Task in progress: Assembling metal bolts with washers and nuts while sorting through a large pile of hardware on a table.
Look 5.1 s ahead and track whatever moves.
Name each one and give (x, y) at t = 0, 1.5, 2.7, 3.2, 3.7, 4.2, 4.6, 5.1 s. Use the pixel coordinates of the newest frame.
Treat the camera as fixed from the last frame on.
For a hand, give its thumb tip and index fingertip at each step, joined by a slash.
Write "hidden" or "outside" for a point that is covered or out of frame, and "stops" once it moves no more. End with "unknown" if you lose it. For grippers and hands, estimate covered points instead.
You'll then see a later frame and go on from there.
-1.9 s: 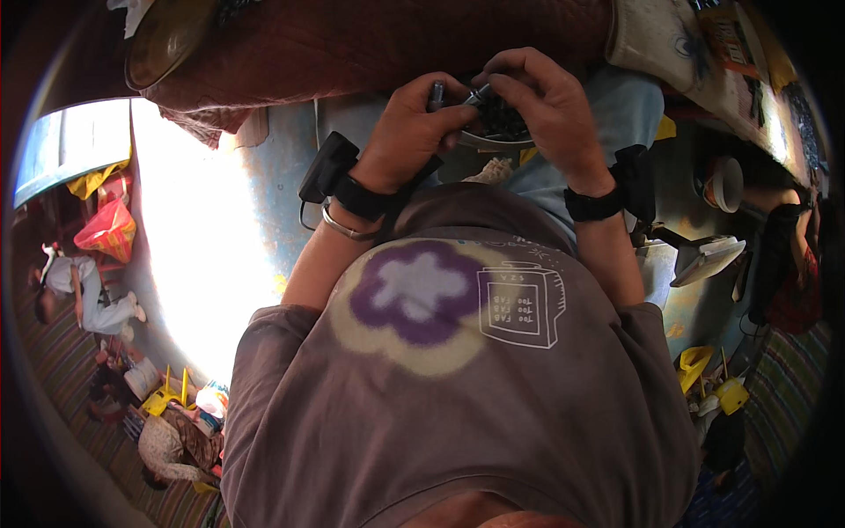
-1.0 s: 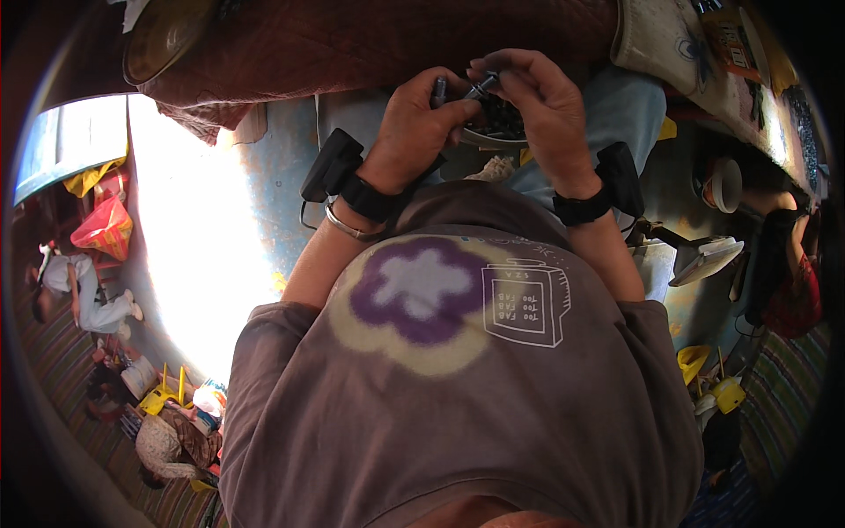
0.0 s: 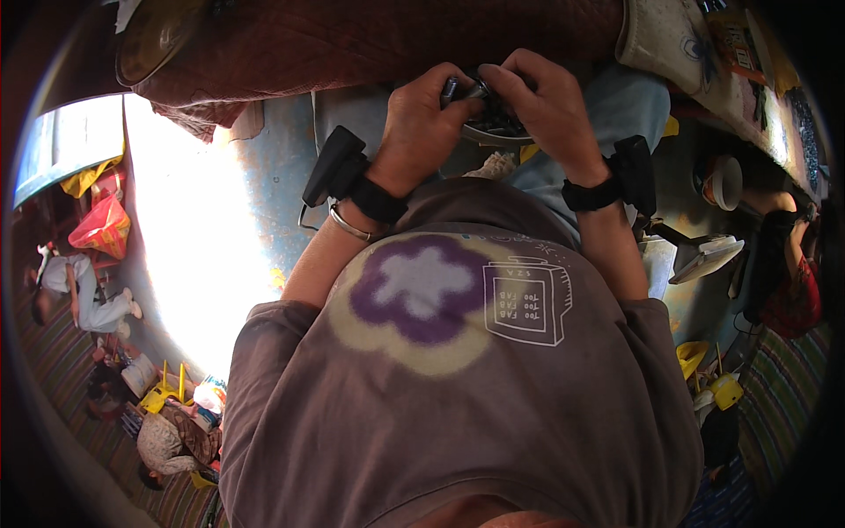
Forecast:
silver expansion bolt: (449, 90) (460, 51) (487, 27) (476, 22) (416, 13) (394, 11) (398, 9) (401, 11)
left hand: (474, 104)/(472, 92) (474, 56)/(484, 60) (493, 38)/(495, 35) (475, 39)/(472, 31) (420, 28)/(420, 22) (395, 24)/(395, 19) (400, 23)/(402, 20) (408, 26)/(403, 21)
right hand: (491, 78)/(493, 79) (584, 4)/outside outside (488, 25)/(485, 16) outside outside outside outside

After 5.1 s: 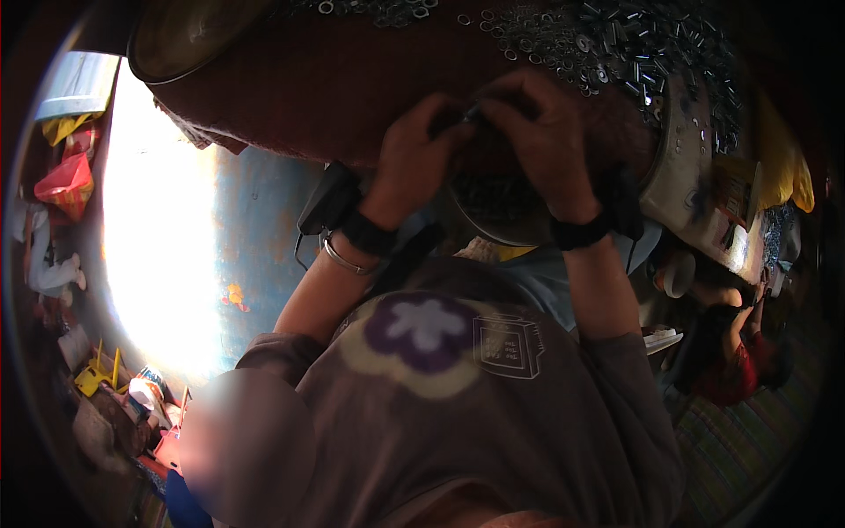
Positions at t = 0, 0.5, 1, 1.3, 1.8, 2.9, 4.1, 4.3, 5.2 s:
silver expansion bolt: (469, 116) (488, 97) (485, 87) (483, 87) (485, 90) (496, 104) hidden hidden (449, 102)
left hand: (468, 132)/(460, 119) (482, 114)/(480, 103) (483, 104)/(482, 96) (481, 102)/(480, 93) (485, 108)/(483, 99) (493, 123)/(489, 113) (366, 26)/(357, 19) (368, 25)/(359, 18) (435, 123)/(436, 103)
right hand: (490, 107)/(489, 95) (523, 97)/(520, 76) (615, 64)/(613, 59) (588, 43)/(596, 38) (580, 54)/(577, 33) (517, 102)/(511, 80) (420, 34)/(435, 25) (423, 30)/(438, 21) (472, 105)/(479, 84)

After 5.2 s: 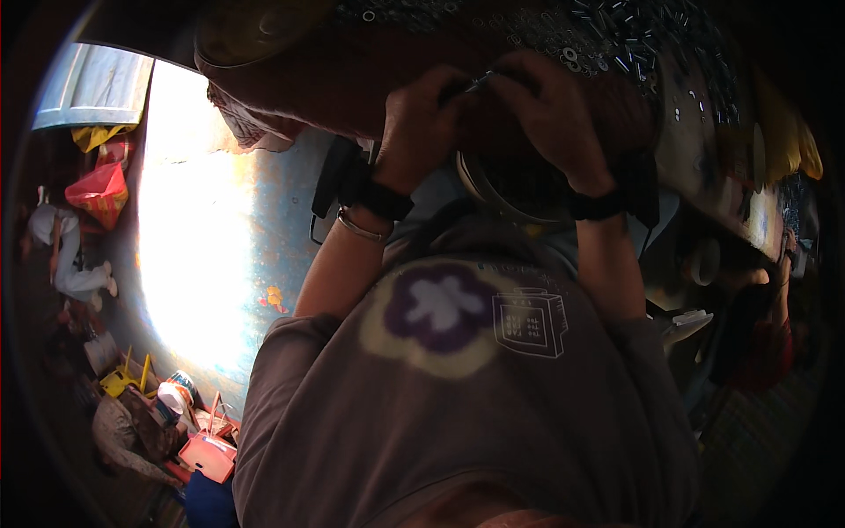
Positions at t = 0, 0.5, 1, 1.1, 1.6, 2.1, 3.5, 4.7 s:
silver expansion bolt: (477, 83) (491, 107) (506, 118) (515, 116) (516, 110) hidden hidden hidden
small hex nut: (487, 75) (499, 103) (514, 116) (525, 109) (525, 104) hidden hidden hidden
left hand: (467, 101)/(467, 86) (483, 121)/(484, 104) (498, 127)/(501, 116) (504, 130)/(506, 119) (513, 127)/(505, 118) (512, 164)/(499, 151) outside (447, 6)/outside
right hand: (495, 82)/(499, 68) (509, 99)/(510, 101) (525, 111)/(522, 114) (534, 110)/(524, 102) (622, 151)/(617, 113) (644, 207)/(643, 190) (632, 181)/(634, 176) (631, 188)/(634, 179)

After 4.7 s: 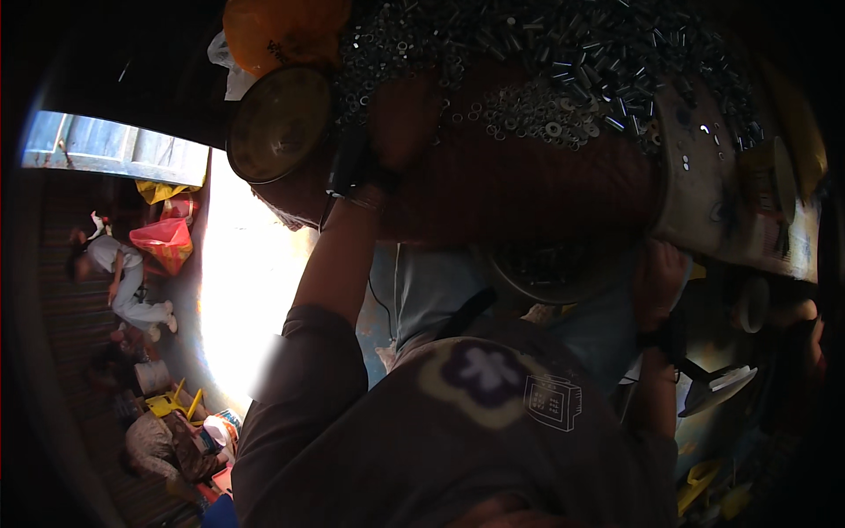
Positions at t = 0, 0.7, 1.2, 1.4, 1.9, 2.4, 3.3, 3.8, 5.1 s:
left hand: (435, 97)/(432, 82) (415, 42)/(390, 26) (423, 65)/(413, 60) (426, 77)/(417, 73) (442, 35)/(417, 22) (465, 45)/(442, 29) (485, 53)/(473, 32) (486, 89)/(478, 71) (434, 54)/(425, 37)

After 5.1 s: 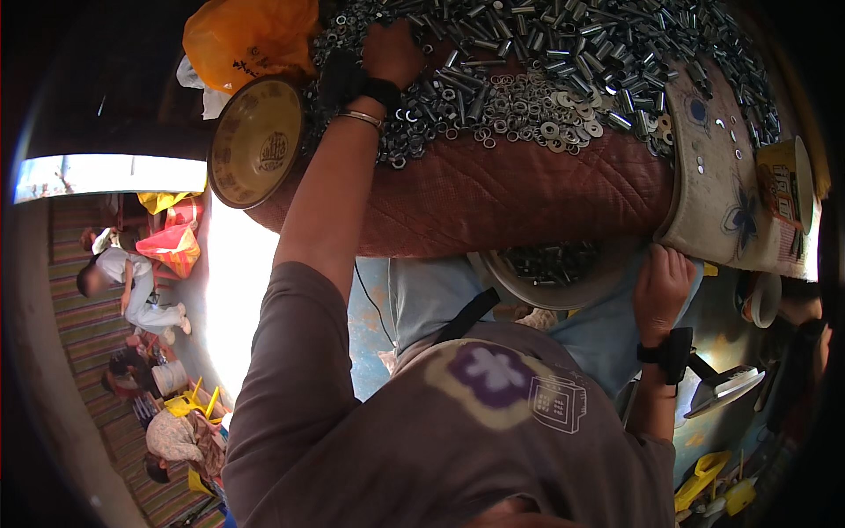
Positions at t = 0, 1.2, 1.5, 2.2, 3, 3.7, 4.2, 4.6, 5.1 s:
left hand: (417, 49)/(406, 31) (435, 56)/(432, 40) (443, 69)/(448, 53) outside unknown

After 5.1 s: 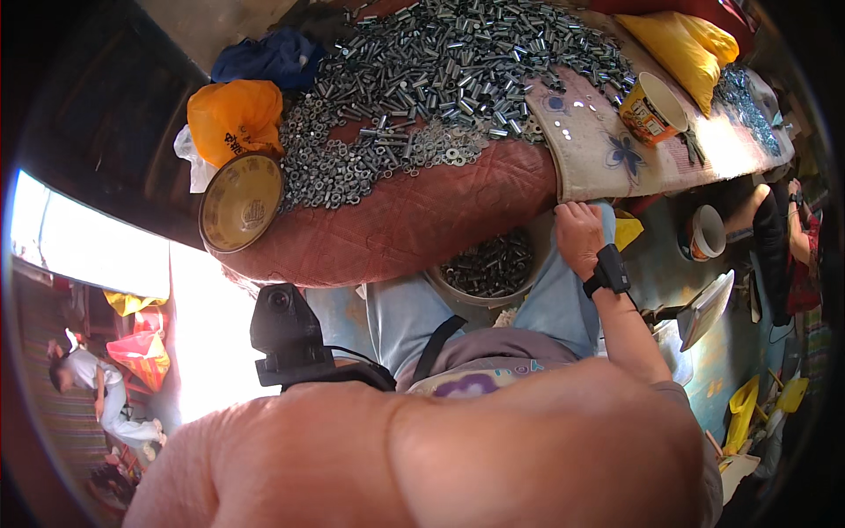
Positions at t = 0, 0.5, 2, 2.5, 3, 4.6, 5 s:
left hand: outside/(456, 525) outside (425, 274)/(428, 268) (434, 274)/(430, 268) (434, 273)/(431, 265) (436, 253)/(435, 244) (448, 150)/(439, 117)
right hand: (562, 220)/(561, 216) (564, 220)/(563, 220) (475, 104)/(486, 80) (425, 102)/(422, 84) (382, 132)/(379, 113) (515, 149)/(516, 146) (515, 147)/(516, 147)

